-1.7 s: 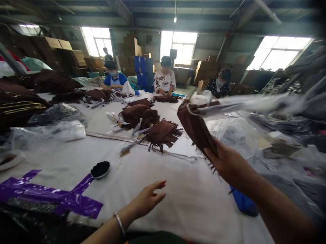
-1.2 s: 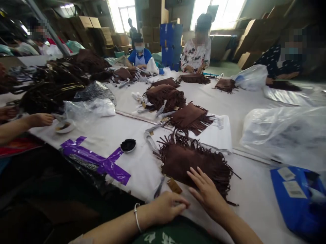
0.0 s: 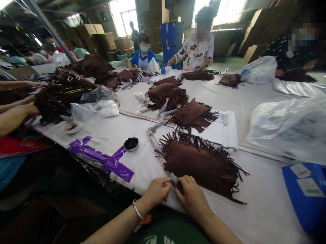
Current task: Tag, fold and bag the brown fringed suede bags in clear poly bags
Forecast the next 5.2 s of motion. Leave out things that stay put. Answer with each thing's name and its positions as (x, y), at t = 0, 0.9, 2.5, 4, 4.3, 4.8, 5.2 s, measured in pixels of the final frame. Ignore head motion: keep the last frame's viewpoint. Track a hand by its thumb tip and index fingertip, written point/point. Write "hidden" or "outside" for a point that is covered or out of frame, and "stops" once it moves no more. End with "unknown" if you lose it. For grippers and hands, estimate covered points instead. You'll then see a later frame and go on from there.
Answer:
left hand: (172, 186)/(174, 185) (165, 179)/(167, 178) (161, 184)/(160, 180) (166, 177)/(168, 178) (166, 180)/(169, 177) (165, 179)/(168, 174) (166, 179)/(168, 178)
right hand: (179, 188)/(177, 183) (179, 184)/(176, 177) (169, 175)/(164, 173) (171, 175)/(169, 175) (171, 179)/(169, 173) (171, 176)/(171, 171) (171, 175)/(170, 171)

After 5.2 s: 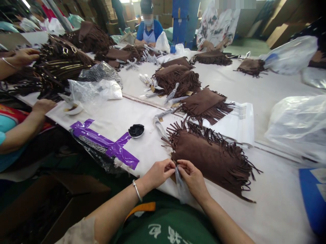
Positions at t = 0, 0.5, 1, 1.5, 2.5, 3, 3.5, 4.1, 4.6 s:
left hand: (174, 171)/(177, 170) (173, 168)/(174, 169) (174, 170)/(176, 170) (173, 169)/(177, 166) (173, 169)/(175, 171) (175, 168)/(175, 168) (176, 158)/(175, 159) (176, 159)/(178, 156) (177, 158)/(175, 160)
right hand: (180, 168)/(178, 162) (179, 169)/(175, 163) (180, 168)/(175, 163) (179, 168)/(175, 165) (179, 170)/(174, 164) (182, 168)/(179, 166) (180, 161)/(178, 157) stops

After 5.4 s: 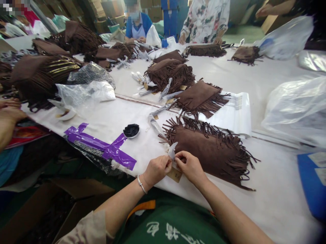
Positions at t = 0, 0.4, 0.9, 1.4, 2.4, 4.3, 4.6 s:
left hand: (170, 163)/(170, 165) (170, 164)/(170, 165) (170, 162)/(174, 158) (170, 167)/(172, 162) (172, 164)/(171, 169) (174, 167)/(172, 178) (171, 169)/(170, 176)
right hand: (178, 159)/(176, 159) (177, 160)/(177, 159) (176, 162)/(175, 161) (175, 163)/(174, 170) (173, 163)/(172, 167) unknown

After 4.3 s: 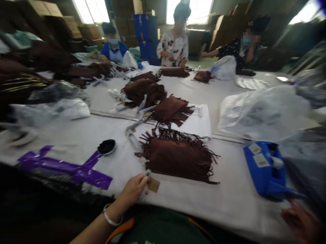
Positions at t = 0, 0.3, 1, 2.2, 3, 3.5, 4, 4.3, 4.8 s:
left hand: (148, 177)/(148, 189) (146, 180)/(146, 188) (144, 185)/(147, 185) (147, 184)/(148, 188) (138, 182)/(143, 191) (145, 186)/(143, 190) (133, 180)/(133, 185) (127, 176)/(127, 182) (139, 184)/(137, 180)

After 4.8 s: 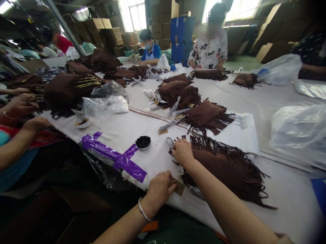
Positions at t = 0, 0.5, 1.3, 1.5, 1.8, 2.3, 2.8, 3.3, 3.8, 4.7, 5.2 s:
brown fringed suede bag: (223, 173) (222, 171) (222, 171) (222, 171) (222, 171) (222, 171) (222, 171) (225, 170) (233, 184) (230, 181) (232, 187)
left hand: (174, 184)/(171, 179) (167, 176)/(166, 178) (178, 167)/(179, 168) (169, 161)/(169, 159) (170, 181)/(169, 175) (181, 172)/(178, 175) (178, 179)/(176, 181) (185, 177)/(189, 179) (191, 162)/(191, 159) (191, 153)/(194, 150) (207, 174)/(211, 160)
right hand: (172, 149)/(173, 148) (198, 206)/(193, 211) (200, 172)/(197, 171) (195, 201)/(187, 187) (200, 196)/(190, 185) (185, 193)/(181, 179) (201, 190)/(202, 170) (218, 184)/(204, 171) (226, 201)/(206, 181) (216, 205)/(203, 183) (261, 172)/(261, 162)

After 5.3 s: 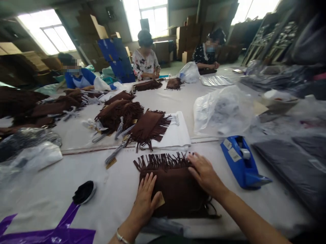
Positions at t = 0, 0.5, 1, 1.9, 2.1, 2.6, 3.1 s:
brown fringed suede bag: (174, 190) (176, 187) (177, 188) (175, 185) (176, 183) (164, 188) (167, 190)
left hand: (156, 192)/(156, 177) (175, 208)/(183, 188) (181, 215)/(201, 196) (188, 207)/(204, 196) (192, 214)/(203, 203) (127, 182)/(128, 180) (132, 168)/(139, 173)
right hand: (190, 170)/(187, 158) (217, 200)/(213, 196) (238, 206)/(226, 204) (223, 179)/(197, 173) (226, 172)/(201, 165) (175, 195)/(173, 176) (198, 166)/(192, 170)

